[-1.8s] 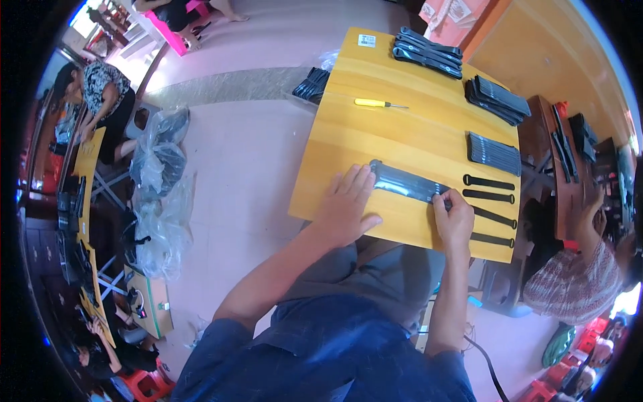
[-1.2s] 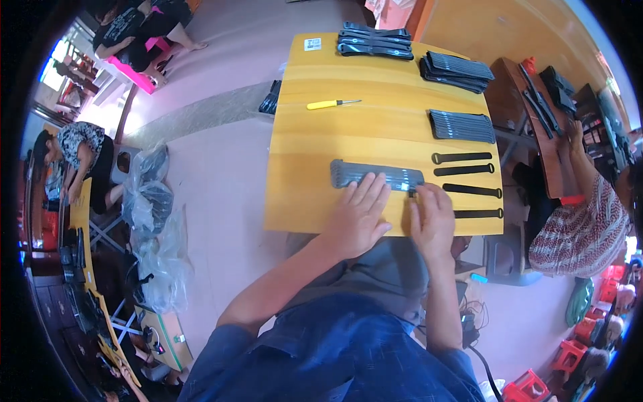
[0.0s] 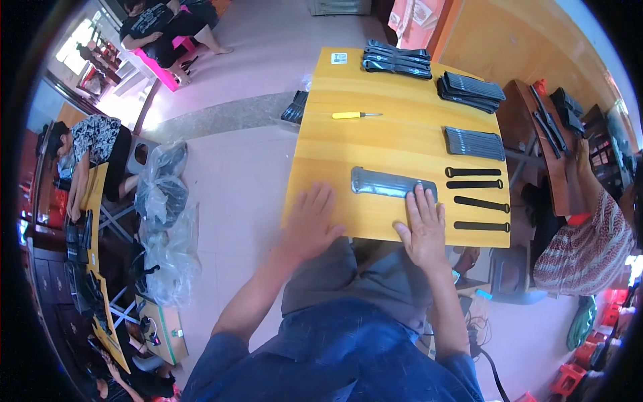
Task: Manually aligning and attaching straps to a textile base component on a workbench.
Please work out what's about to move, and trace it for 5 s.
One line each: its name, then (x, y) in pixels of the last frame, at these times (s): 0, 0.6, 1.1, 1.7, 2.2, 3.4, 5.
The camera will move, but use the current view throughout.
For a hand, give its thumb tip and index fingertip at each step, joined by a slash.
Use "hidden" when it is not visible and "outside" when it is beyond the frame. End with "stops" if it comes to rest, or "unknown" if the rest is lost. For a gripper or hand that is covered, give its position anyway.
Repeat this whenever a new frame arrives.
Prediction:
black strap with loop end: (481, 226) (481, 226) (481, 226) (473, 243) (459, 246) (374, 221) (384, 194)
left hand: (343, 227)/(332, 191) (346, 227)/(337, 192) (338, 226)/(331, 192) (339, 225)/(335, 196) (395, 264)/(396, 238) (364, 218)/(361, 219) (348, 209)/(346, 208)
right hand: (396, 225)/(411, 193) (349, 221)/(360, 187) (401, 225)/(421, 196) (447, 251)/(457, 243) (492, 234)/(491, 233) (385, 221)/(386, 214) (377, 188)/(383, 192)

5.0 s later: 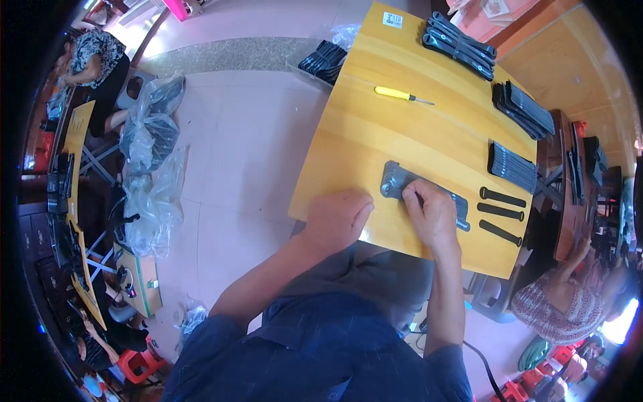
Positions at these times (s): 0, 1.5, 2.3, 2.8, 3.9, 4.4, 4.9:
black strap with loop end: (418, 205) (391, 210) (400, 197) stops
left hand: (369, 206)/(367, 205) (375, 208)/(371, 210) (381, 200)/(375, 199) (377, 200)/(372, 202) (378, 205)/(373, 204) (377, 205)/(373, 205) (380, 212)/(379, 204)
right hand: (408, 190)/(412, 195) (399, 210)/(404, 214) (410, 193)/(412, 196) stops

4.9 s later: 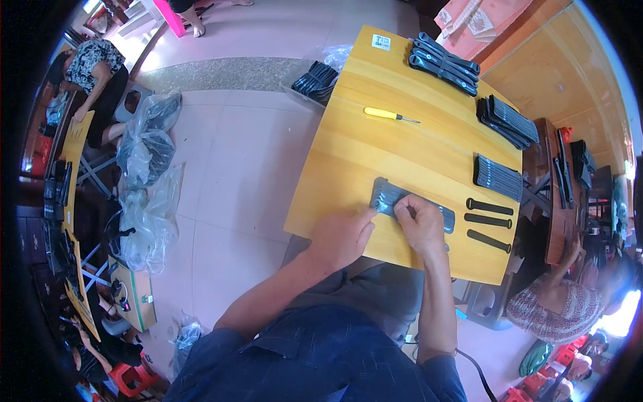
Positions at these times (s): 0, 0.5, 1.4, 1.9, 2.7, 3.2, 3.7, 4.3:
black strap with loop end: (389, 209) (389, 210) (389, 209) (392, 209) (400, 212) (406, 215) stops
left hand: (371, 226)/(370, 219) (371, 235)/(371, 230) (374, 239)/(378, 228) (385, 249)/(390, 218) (381, 246)/(385, 215) (378, 245)/(383, 214) stops
right hand: (398, 207)/(400, 210) (398, 206)/(401, 210) (399, 206)/(401, 209) (398, 206)/(401, 210) (413, 213)/(415, 215) (420, 215)/(423, 214) (431, 219)/(437, 220) (434, 221)/(441, 222)

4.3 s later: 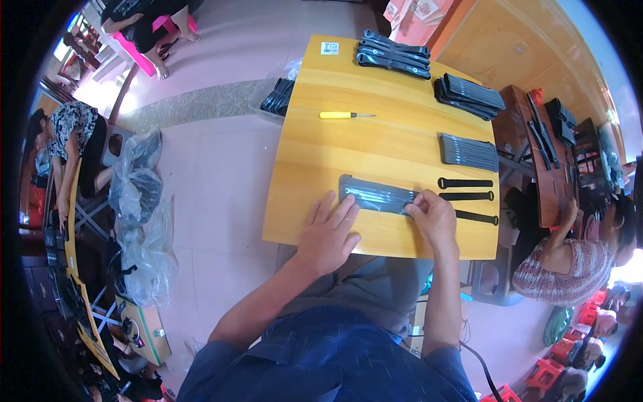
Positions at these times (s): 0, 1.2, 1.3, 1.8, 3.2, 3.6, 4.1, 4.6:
black strap with loop end: (476, 217) (476, 217) (476, 217) (476, 217) (476, 217) (469, 221) (449, 258) (423, 252)
left hand: (356, 239)/(355, 208) (353, 235)/(353, 205) (353, 237)/(353, 207) (345, 236)/(352, 209) (337, 236)/(330, 197) (340, 254)/(342, 222) (358, 275)/(367, 253) (375, 267)/(378, 263)
right hand: (411, 208)/(418, 208) (424, 209)/(430, 205) (398, 212)/(403, 200) (370, 251)/(379, 211) (407, 238)/(423, 212) (426, 244)/(452, 221) (435, 262)/(440, 260) (466, 248)/(465, 244)

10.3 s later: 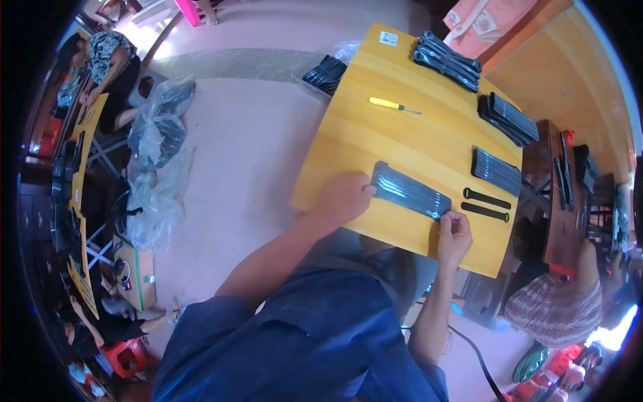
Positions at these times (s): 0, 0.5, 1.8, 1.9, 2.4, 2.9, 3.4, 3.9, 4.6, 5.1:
left hand: (373, 189)/(364, 192) (370, 189)/(361, 193) (367, 187)/(358, 190) (367, 187)/(358, 190) (376, 181)/(374, 176) (406, 167)/(412, 151) (405, 169)/(413, 154) (398, 157)/(400, 136) (352, 173)/(350, 154) (351, 175)/(349, 158)
right hand: (446, 215)/(446, 216) (443, 216)/(445, 216) (441, 216)/(448, 215) (441, 216)/(448, 215) (433, 191)/(442, 180) (414, 170)/(417, 159) (429, 180)/(434, 168) (436, 180)/(437, 168) (378, 156)/(387, 134) (419, 165)/(426, 148)

